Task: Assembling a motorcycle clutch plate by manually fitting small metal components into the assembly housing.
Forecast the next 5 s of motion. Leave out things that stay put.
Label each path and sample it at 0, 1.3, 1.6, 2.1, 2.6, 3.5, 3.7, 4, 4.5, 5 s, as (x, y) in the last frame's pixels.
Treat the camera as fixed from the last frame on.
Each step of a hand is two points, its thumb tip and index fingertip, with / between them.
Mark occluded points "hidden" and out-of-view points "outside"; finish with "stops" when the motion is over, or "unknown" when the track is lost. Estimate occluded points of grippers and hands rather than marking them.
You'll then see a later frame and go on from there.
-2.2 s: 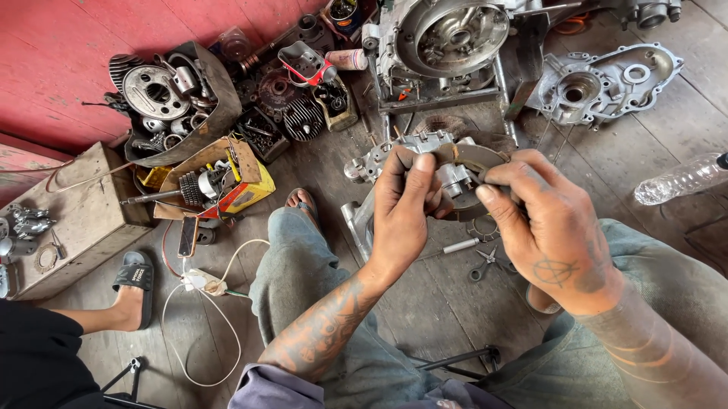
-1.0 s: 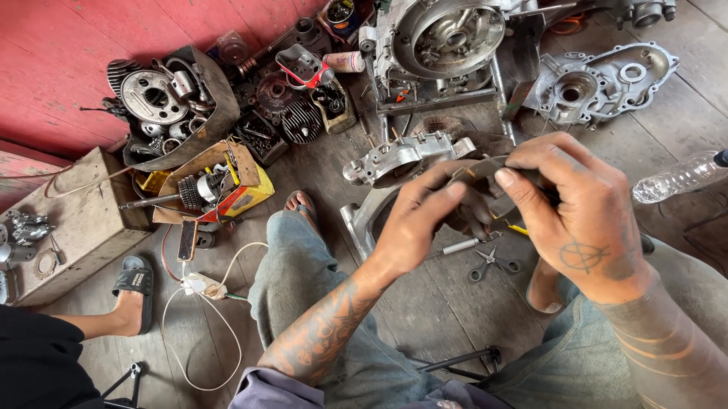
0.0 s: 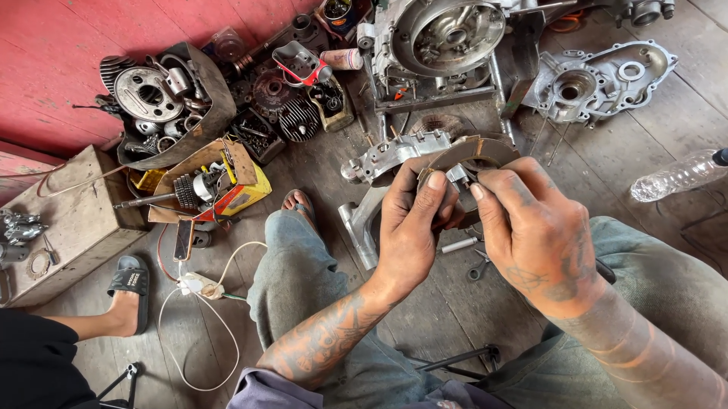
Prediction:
ring-shaped clutch friction plate: (469, 182) (461, 191) (461, 194) (463, 196) (467, 189) (466, 202) (468, 201) (469, 204) (470, 197) (465, 199)
thin metal file with black handle: (604, 272) (593, 257) (586, 259) (463, 176) (615, 260) (612, 269) (607, 271) (599, 273) (595, 275) (633, 258)
left hand: (436, 177)/(451, 166) (433, 192)/(443, 185) (433, 200)/(442, 195) (443, 188)/(448, 182) (437, 186)/(439, 193) (440, 199)/(449, 196) (443, 201)/(452, 198) (446, 200)/(452, 195) (458, 204)/(470, 191) (443, 193)/(452, 190)
right hand: (482, 187)/(482, 180) (478, 189)/(479, 181) (475, 196)/(479, 193) (477, 186)/(486, 193) (479, 185)/(481, 189) (481, 197)/(480, 196) (483, 197)/(480, 195) (479, 196)/(477, 195) (480, 195)/(480, 191) (489, 194)/(489, 196)

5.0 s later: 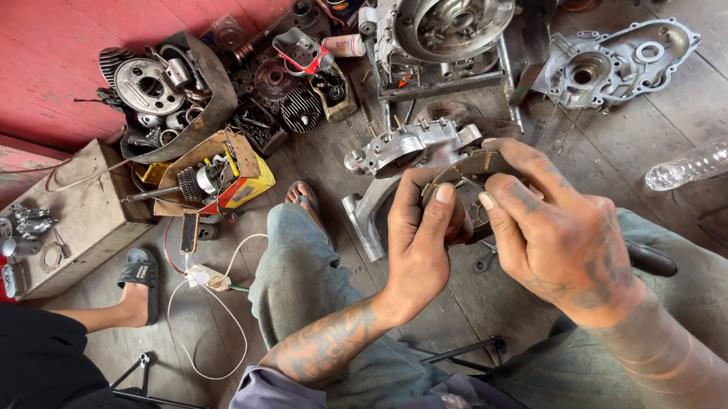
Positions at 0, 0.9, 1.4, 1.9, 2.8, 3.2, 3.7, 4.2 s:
ring-shaped clutch friction plate: (469, 197) (480, 205) (470, 192) (483, 200) (476, 184) (495, 179) (485, 161) (470, 171)
thin metal file with black handle: (650, 260) (627, 279) (647, 265) (647, 272) (521, 182) (559, 180) (531, 183) (641, 264)
left hand: (445, 191)/(455, 186) (466, 205)/(472, 199) (441, 185)/(449, 184) (458, 195)/(461, 197) (454, 163)/(464, 135) (461, 171)/(482, 153) (442, 158)/(454, 125) (440, 154)/(448, 159)
right hand: (494, 190)/(494, 193) (490, 190)/(491, 184) (491, 190)/(493, 192) (501, 192)/(502, 183) (509, 181)/(508, 188) (518, 168)/(516, 163) (507, 169)/(505, 161) (501, 169)/(498, 160)

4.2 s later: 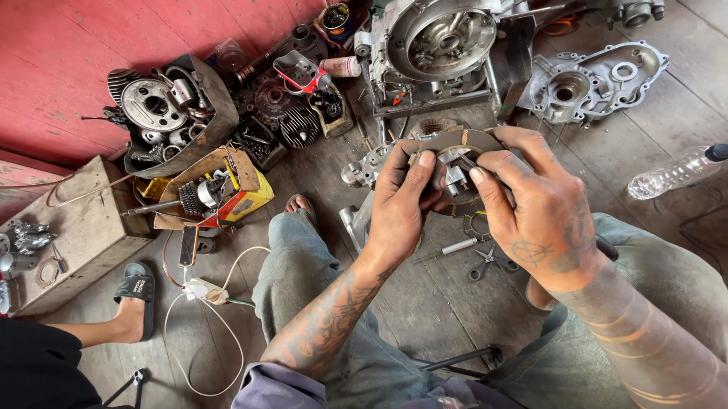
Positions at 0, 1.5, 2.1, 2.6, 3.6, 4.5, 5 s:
ring-shaped clutch friction plate: (455, 172) (439, 180) (449, 184) (453, 181) (456, 183) (448, 179) (447, 177)
thin metal file with black handle: (605, 248) (477, 183) (490, 188) (496, 179) (493, 184) (580, 244) (569, 242)
left hand: (428, 156)/(435, 161) (423, 164)/(431, 175) (419, 168)/(434, 173) (429, 164)/(438, 171) (432, 172)/(439, 175) (421, 169)/(431, 169) (420, 173)/(427, 173)
right hand: (481, 168)/(479, 161) (461, 182)/(464, 172) (469, 183)/(471, 172) (475, 175)/(477, 166) (474, 180)/(473, 166) (465, 179)/(468, 179) (461, 180)/(466, 179)

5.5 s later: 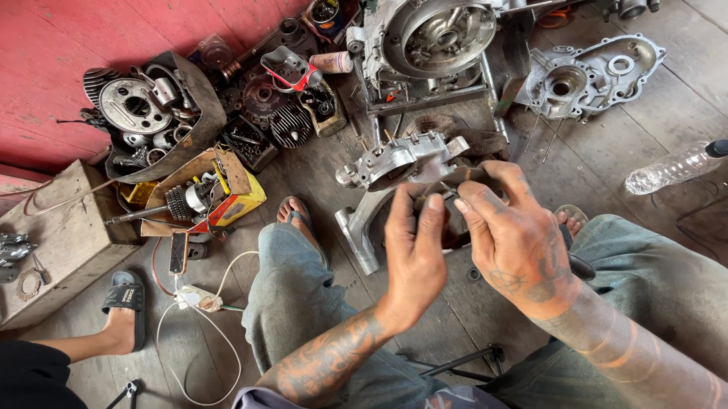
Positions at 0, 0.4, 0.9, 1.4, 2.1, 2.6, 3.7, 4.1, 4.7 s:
thin metal file with black handle: (580, 267) (614, 265) (613, 261) (609, 267) (593, 276) (470, 192) (603, 277) (609, 268) (627, 266)
left hand: (436, 199)/(441, 204) (428, 187)/(429, 194) (430, 192)/(432, 200) (433, 198)/(435, 207) (448, 208)/(452, 206) (440, 195)/(442, 202) (452, 201)/(454, 199) (456, 196)/(456, 189) (443, 187)/(446, 194)
right hand: (467, 202)/(462, 188) (477, 196)/(473, 193) (477, 198)/(477, 195) (473, 204)/(474, 201) (474, 212)/(474, 201) (481, 200)/(476, 190) (477, 203)/(480, 198) (480, 190)/(487, 187) (485, 198)/(487, 198)

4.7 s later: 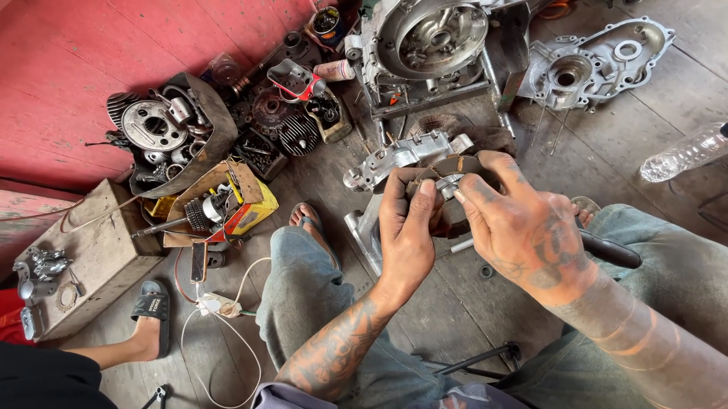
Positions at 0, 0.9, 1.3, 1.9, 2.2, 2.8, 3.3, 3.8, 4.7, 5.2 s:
ring-shaped clutch friction plate: (453, 195) (466, 202) (457, 193) (440, 168) (467, 169) (475, 178) (463, 175) (455, 180) (461, 194) (450, 184)
thin metal file with black handle: (611, 251) (464, 169) (474, 178) (505, 188) (538, 174) (545, 164) (619, 238) (604, 239) (447, 179) (599, 233)
left hand: (428, 183)/(432, 190) (442, 194)/(442, 198) (426, 172)/(427, 189) (385, 159)/(411, 161) (413, 167)/(433, 162) (422, 180)/(447, 146) (431, 174)/(447, 162) (428, 176)/(438, 178) (438, 195)/(448, 198) (421, 185)/(431, 186)
right hand: (471, 191)/(473, 192) (477, 181)/(479, 184) (481, 187)/(479, 181) (481, 187)/(479, 182) (495, 166)/(497, 172) (503, 154)/(505, 162) (470, 177)/(478, 173) (465, 178)/(466, 172) (457, 186)/(463, 180) (462, 182)/(467, 182)

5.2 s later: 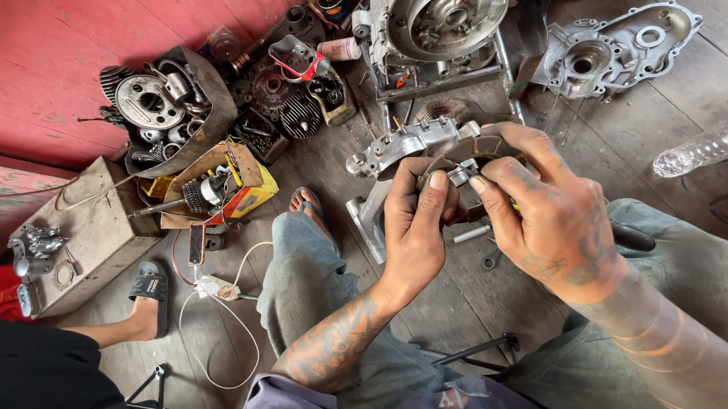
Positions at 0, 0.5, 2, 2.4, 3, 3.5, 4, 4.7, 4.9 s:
thin metal file with black handle: (632, 237) (631, 244) (634, 239) (636, 249) (634, 248) (639, 250) (476, 161) stops
left hand: (437, 178)/(448, 179) (439, 183)/(446, 189) (433, 179)/(438, 187) (444, 185)/(452, 190) (444, 183)/(448, 195) (445, 176)/(452, 166) (445, 161)/(455, 159) (444, 159)/(452, 165) (449, 163)/(453, 173)
right hand: (482, 176)/(486, 176) (482, 181)/(488, 184) (475, 182)/(482, 183) (482, 186)/(487, 187) (476, 185)/(481, 185) (496, 182)/(493, 178) (492, 172)/(491, 168) stops

